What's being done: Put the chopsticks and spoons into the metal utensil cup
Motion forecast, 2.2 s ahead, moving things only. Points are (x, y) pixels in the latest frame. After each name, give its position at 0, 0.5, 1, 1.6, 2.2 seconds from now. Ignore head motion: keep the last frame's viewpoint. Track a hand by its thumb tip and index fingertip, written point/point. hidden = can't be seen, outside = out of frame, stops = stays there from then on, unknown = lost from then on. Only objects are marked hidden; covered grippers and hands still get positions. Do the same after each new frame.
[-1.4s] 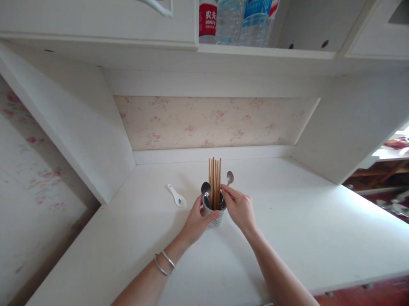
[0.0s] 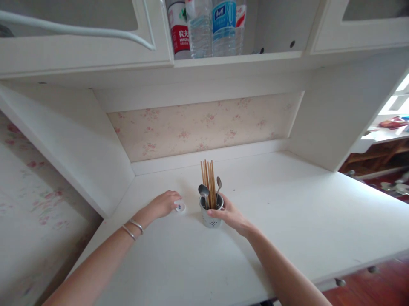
white ceramic soup spoon: (178, 206) (176, 198) (204, 184) (212, 203) (221, 187)
small metal spoon: (219, 186) (219, 186) (219, 186) (219, 186) (230, 176)
perforated metal utensil cup: (212, 214) (212, 214) (210, 214) (211, 214) (219, 195)
left hand: (179, 204)/(183, 202) (178, 195)/(176, 200) (203, 181)/(202, 183) (208, 197)/(201, 200) (194, 206)/(191, 215)
right hand: (209, 212)/(209, 196) (209, 210)/(209, 195) (208, 212)/(208, 195) (207, 213)/(208, 195) (214, 200)/(220, 184)

